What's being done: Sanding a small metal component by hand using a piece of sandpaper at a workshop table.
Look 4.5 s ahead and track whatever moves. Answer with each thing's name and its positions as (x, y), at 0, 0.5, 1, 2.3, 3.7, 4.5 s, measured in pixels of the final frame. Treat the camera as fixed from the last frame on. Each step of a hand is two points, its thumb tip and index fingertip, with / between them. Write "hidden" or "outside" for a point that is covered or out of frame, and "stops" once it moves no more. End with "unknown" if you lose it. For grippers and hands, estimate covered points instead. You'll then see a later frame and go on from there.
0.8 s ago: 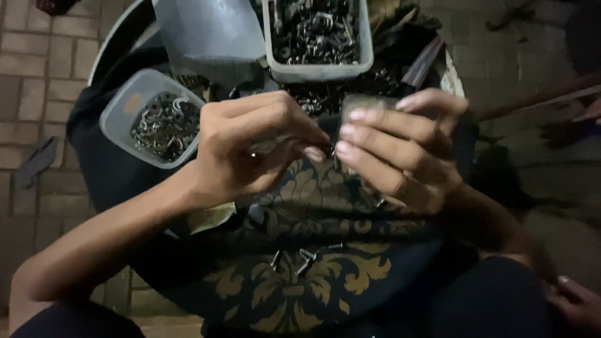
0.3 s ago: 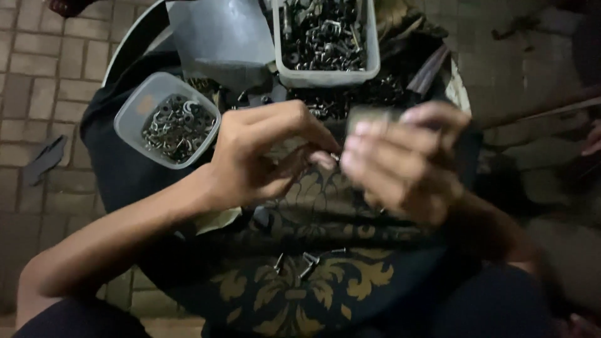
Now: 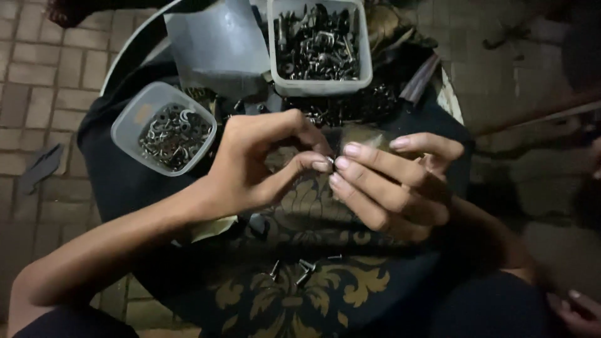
small metal bolt: (331, 161) (334, 160) (332, 154) (333, 120) (322, 147) (332, 128)
piece of sandpaper: (362, 143) (363, 137) (368, 119) (375, 104) (332, 145) (344, 126)
left hand: (327, 157)/(325, 155) (330, 154)/(325, 154) (331, 157)/(327, 154) (325, 141)/(334, 128) (325, 155)/(333, 151) (325, 149)/(335, 148)
right hand: (343, 170)/(336, 179) (342, 169)/(336, 178) (338, 154)/(339, 170) (356, 141)/(352, 143) (331, 172)/(327, 166) (333, 163)/(331, 145)

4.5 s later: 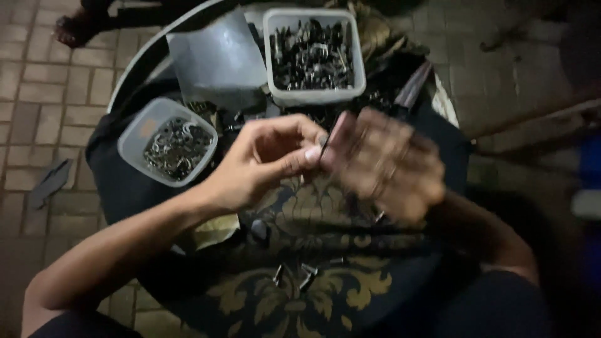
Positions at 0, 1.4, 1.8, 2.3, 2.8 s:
piece of sandpaper: (336, 136) (339, 157) (333, 160) (330, 160) (359, 123)
left hand: (316, 159)/(326, 158) (320, 163)/(320, 147) (320, 161)/(321, 149) (323, 160)/(321, 148) (322, 154)/(314, 147)
right hand: (327, 172)/(323, 154) (337, 203)/(326, 183) (327, 196)/(325, 183) (321, 197)/(322, 188) (374, 158)/(363, 121)

